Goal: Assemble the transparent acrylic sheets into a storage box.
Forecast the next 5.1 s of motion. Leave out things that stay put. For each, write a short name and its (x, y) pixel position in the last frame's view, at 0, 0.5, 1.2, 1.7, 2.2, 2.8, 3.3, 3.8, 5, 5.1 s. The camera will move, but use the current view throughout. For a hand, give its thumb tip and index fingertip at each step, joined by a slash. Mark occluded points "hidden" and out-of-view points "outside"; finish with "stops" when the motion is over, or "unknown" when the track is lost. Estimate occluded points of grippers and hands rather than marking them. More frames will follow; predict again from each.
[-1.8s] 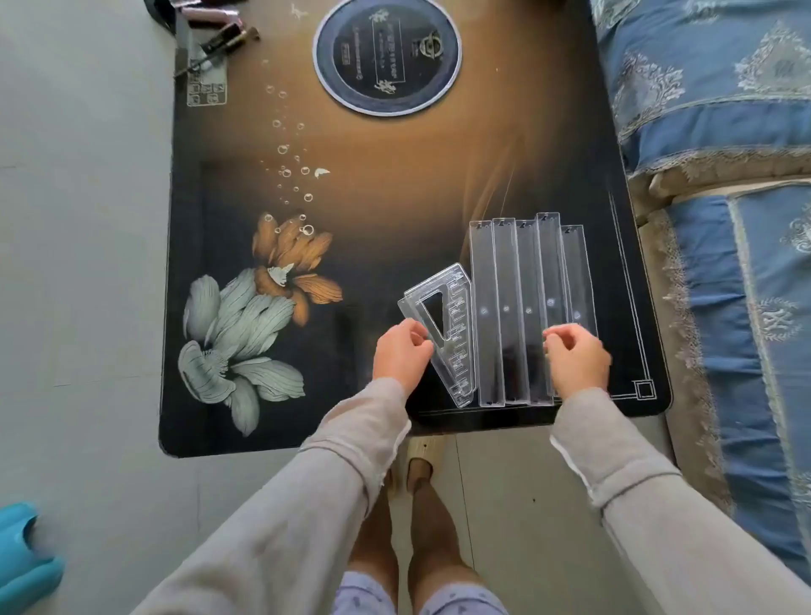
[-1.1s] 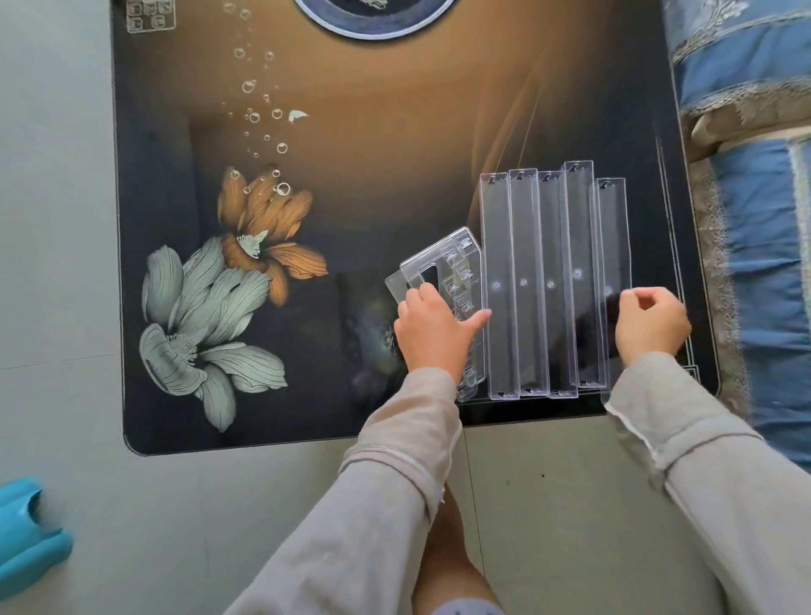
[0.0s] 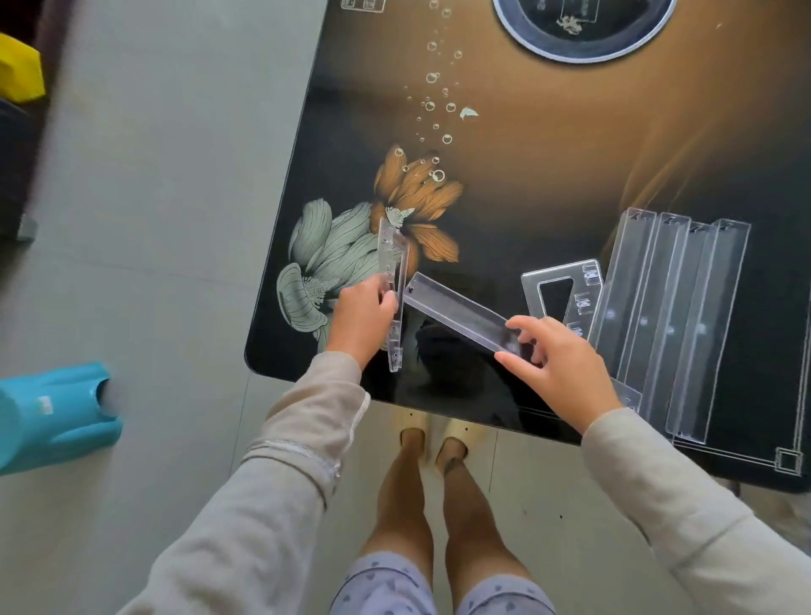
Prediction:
clear triangular acrylic side panel: (394, 281) (389, 276) (389, 276) (382, 278) (360, 271) (346, 255) (395, 273) stops
clear triangular acrylic side panel: (570, 299) (570, 299) (570, 299) (570, 299) (570, 299) (570, 299) (565, 320) (565, 308) (579, 304) (579, 303)
long clear acrylic shelf: (513, 337) (500, 366) (500, 361) (499, 366) (469, 355) (440, 348) (448, 349) (441, 348) (441, 355) (442, 356)
left hand: (386, 288)/(390, 287) (382, 280)/(383, 293) (382, 278)/(383, 293) (378, 276)/(382, 288) (374, 343)/(363, 346) (343, 324)/(335, 332) (417, 332)/(400, 312) (527, 368)/(531, 347) (534, 389)/(537, 361) (533, 395)/(537, 365)
right hand: (496, 350)/(502, 322) (476, 377)/(474, 343) (478, 375)/(475, 338) (476, 376)/(477, 341) (454, 364)/(454, 330) (512, 341)/(522, 317) (578, 354)/(596, 331) (570, 326)/(594, 330) (581, 325)/(576, 324) (579, 324)/(575, 325)

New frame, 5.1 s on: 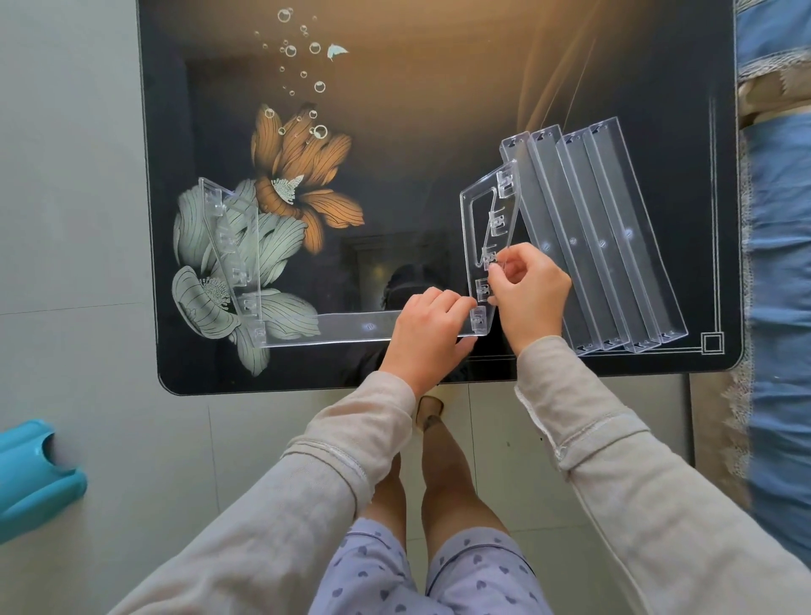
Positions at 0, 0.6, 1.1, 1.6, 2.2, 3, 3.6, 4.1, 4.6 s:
clear triangular acrylic side panel: (236, 257) (236, 257) (236, 257) (236, 257) (236, 257) (230, 257) (210, 259) (210, 257) (221, 240)
clear triangular acrylic side panel: (489, 238) (485, 239) (482, 243) (501, 248) (504, 254) stops
long clear acrylic shelf: (371, 326) (373, 326) (370, 327) (384, 335) (395, 331) (403, 335) stops
long clear acrylic shelf: (637, 231) (637, 231) (637, 231) (637, 231) (635, 224) (579, 237) (415, 266) (410, 265) (401, 269)
left hand: (467, 344)/(465, 312) (469, 344)/(465, 317) (462, 339)/(461, 314) (478, 350)/(476, 327) (502, 336)/(490, 297) (272, 305)/(268, 279) (267, 297)/(263, 268) (268, 295)/(265, 267) (263, 263)/(269, 279)
right hand: (495, 260)/(492, 262) (492, 264)/(490, 268) (483, 263)/(484, 269) (499, 267)/(503, 276) (661, 245)/(654, 243) (553, 261)/(579, 221) (400, 289)/(395, 251) (392, 284)/(387, 246) (393, 285)/(386, 245)

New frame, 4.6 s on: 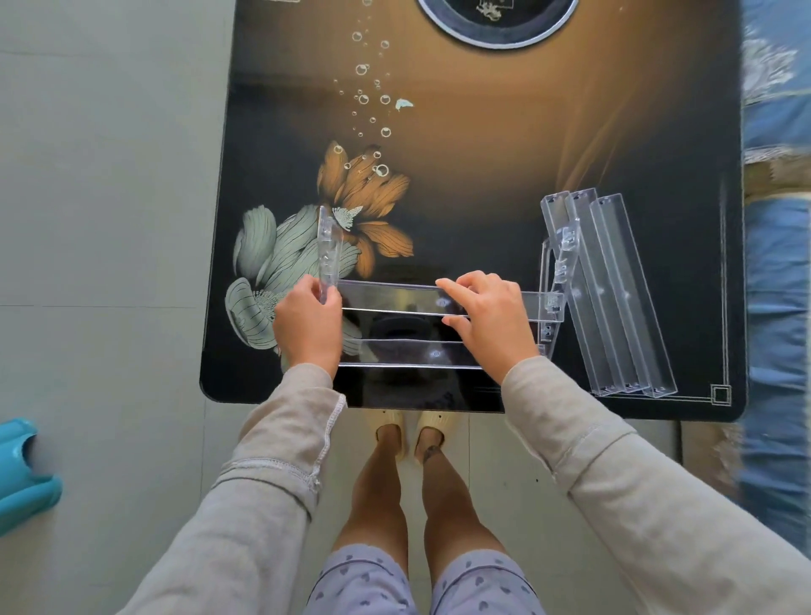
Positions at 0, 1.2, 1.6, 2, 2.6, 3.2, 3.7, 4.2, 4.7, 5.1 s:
clear triangular acrylic side panel: (328, 261) (346, 271) (345, 279) (347, 277) (352, 270) (353, 267) (353, 267) (349, 270) (345, 290) (345, 290)
clear triangular acrylic side panel: (558, 281) (558, 281) (558, 281) (558, 281) (558, 281) (583, 312) (588, 313) (589, 311) (591, 315) (596, 314)
long clear acrylic shelf: (442, 301) (455, 315) (458, 315) (460, 315) (467, 316) (470, 313) (471, 315) (472, 316) (479, 317) (482, 320)
left hand: (327, 283)/(329, 298) (332, 291)/(339, 293) (339, 319)/(339, 312) (343, 315)/(348, 317) (347, 286)/(347, 301) (351, 285)/(346, 295) (349, 286)/(345, 297) (354, 294)/(332, 290) (555, 333)/(561, 289) (557, 330)/(565, 297)
right hand: (445, 314)/(440, 277) (452, 325)/(452, 291) (456, 324)/(455, 290) (461, 323)/(460, 289) (513, 328)/(523, 301) (584, 333)/(583, 323) (585, 326)/(579, 323) (584, 324)/(578, 322) (569, 345)/(577, 326) (571, 344)/(571, 328)

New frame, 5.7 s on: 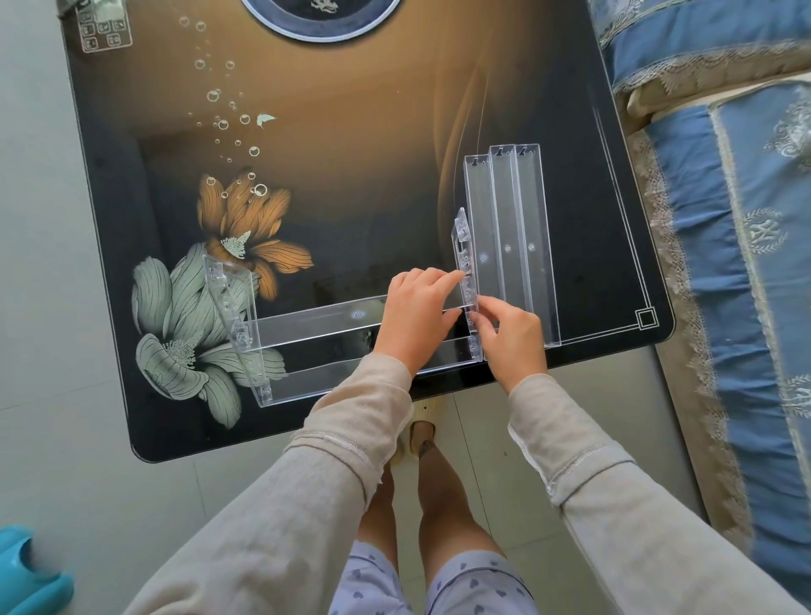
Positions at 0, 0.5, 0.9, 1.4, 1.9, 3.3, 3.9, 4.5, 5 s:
clear triangular acrylic side panel: (237, 320) (237, 320) (237, 320) (237, 320) (254, 308) (245, 312) (246, 309) (251, 301) (250, 300)
clear triangular acrylic side panel: (466, 276) (464, 273) (454, 272) (454, 272) (454, 272) (454, 272) (454, 272) (454, 272) (474, 255)
long clear acrylic shelf: (539, 245) (539, 245) (535, 236) (558, 244) (571, 230) (385, 323) stops
left hand: (458, 303)/(458, 268) (455, 305)/(453, 273) (456, 316)/(443, 264) (250, 387)/(214, 371) (264, 349)/(266, 359) (257, 353)/(265, 343) (259, 345)/(268, 348) (269, 341)/(271, 347) (271, 343)/(269, 348)
right hand: (470, 312)/(473, 294) (468, 289)/(468, 293) (531, 268)/(519, 278) (570, 268)/(571, 265) (555, 255)/(579, 241) (399, 344)/(378, 308) (398, 353)/(382, 311) (455, 330)/(451, 307) (490, 298)/(492, 294)

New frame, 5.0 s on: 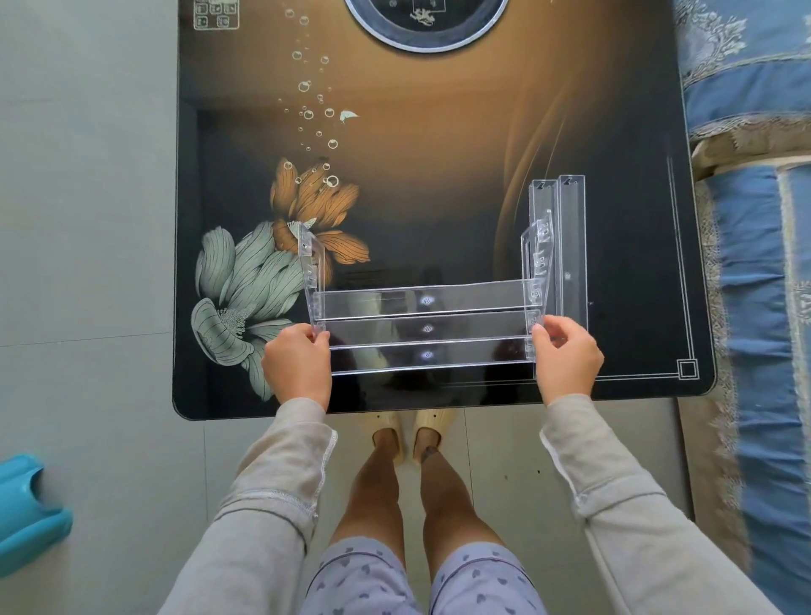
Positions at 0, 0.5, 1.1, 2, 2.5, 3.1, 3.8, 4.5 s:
clear triangular acrylic side panel: (313, 284) (314, 285) (316, 286) (311, 294) (309, 294) (309, 292) (312, 269) (313, 266)
long clear acrylic shelf: (573, 274) (573, 274) (591, 279) (546, 267) (431, 275) stops
left hand: (322, 328)/(319, 333) (322, 327)/(319, 337) (320, 328)/(317, 339) (311, 320)/(310, 289) (299, 304)/(303, 268) (298, 300)/(302, 270) (313, 265)/(309, 283) (313, 266)/(311, 283)
right hand: (539, 323)/(540, 319) (535, 323)/(536, 327) (616, 306)/(613, 302) (534, 292)/(547, 240) (432, 293)/(414, 258) (429, 283)/(407, 250) (512, 273)/(524, 243) (547, 265)/(552, 260)

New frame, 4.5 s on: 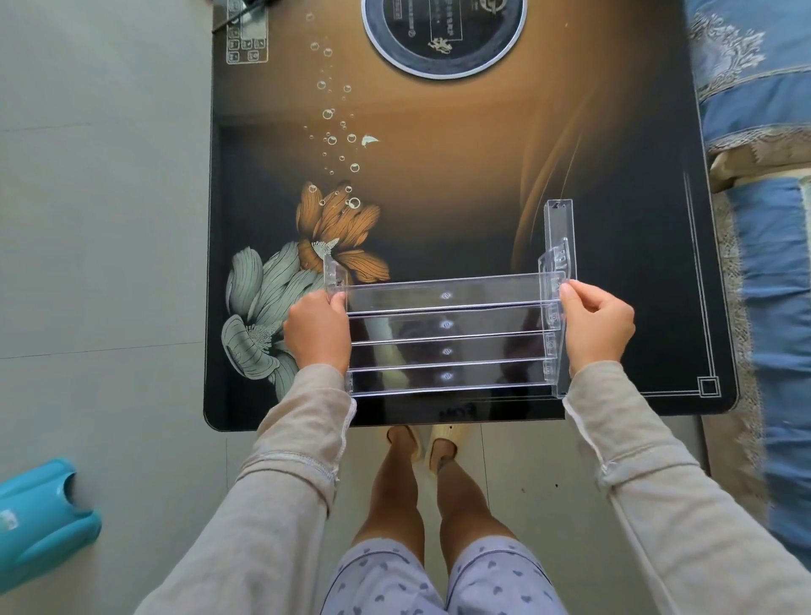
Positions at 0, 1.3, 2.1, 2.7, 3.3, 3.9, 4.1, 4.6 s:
clear triangular acrylic side panel: (337, 287) (337, 287) (334, 314) (331, 319) (330, 316) (332, 317) (336, 320) (337, 321)
long clear acrylic shelf: (561, 281) (585, 290) (569, 243) (390, 258) (395, 248) (395, 245) (409, 238) (431, 230)
left hand: (338, 287)/(335, 302) (334, 290)/(332, 303) (327, 303)/(321, 281) (319, 294)/(333, 265) (314, 270)/(338, 281) (329, 266)/(346, 283) (331, 261)/(327, 271) (334, 261)/(324, 271)
right hand: (564, 286)/(568, 280) (599, 304)/(603, 307) (561, 268)/(577, 227) (446, 279)/(438, 241) (449, 277)/(439, 240) (449, 277)/(438, 242) (452, 274)/(439, 240) (490, 264)/(494, 232)

